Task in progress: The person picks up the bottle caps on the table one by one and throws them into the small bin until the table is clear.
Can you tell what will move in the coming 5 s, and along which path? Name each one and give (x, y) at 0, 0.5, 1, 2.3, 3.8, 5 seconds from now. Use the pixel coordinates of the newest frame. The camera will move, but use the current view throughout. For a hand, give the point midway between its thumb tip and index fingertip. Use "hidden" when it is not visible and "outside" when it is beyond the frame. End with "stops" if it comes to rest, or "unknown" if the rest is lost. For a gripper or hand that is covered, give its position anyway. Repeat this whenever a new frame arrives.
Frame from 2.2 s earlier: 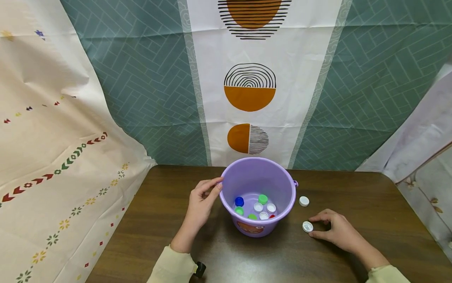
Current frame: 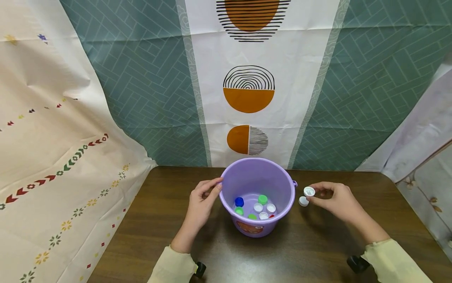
white bottle cap: (309, 191) (304, 174) (294, 166) (257, 174) (248, 206) (248, 206)
right hand: (307, 195) (302, 178) (292, 169) (254, 178) (255, 176) (299, 167)

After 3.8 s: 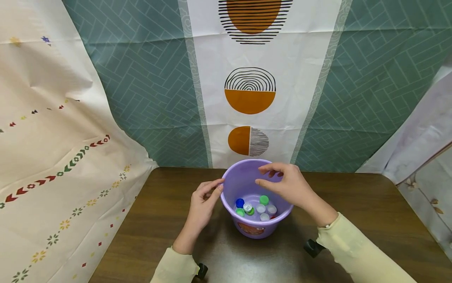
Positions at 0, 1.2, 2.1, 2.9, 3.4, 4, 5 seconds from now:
right hand: (256, 178) (300, 169) (309, 185) (303, 198) (303, 203) (302, 206) (305, 201)

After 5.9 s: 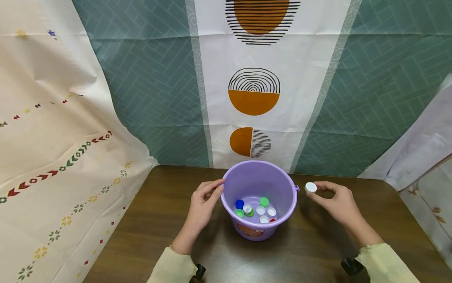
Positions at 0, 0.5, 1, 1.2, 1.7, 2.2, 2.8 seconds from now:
white bottle cap: (311, 187) (306, 178) (295, 174) (290, 173) (276, 176) (269, 179) (265, 214)
right hand: (309, 191) (305, 182) (293, 177) (287, 177) (274, 180) (267, 183) (267, 182)

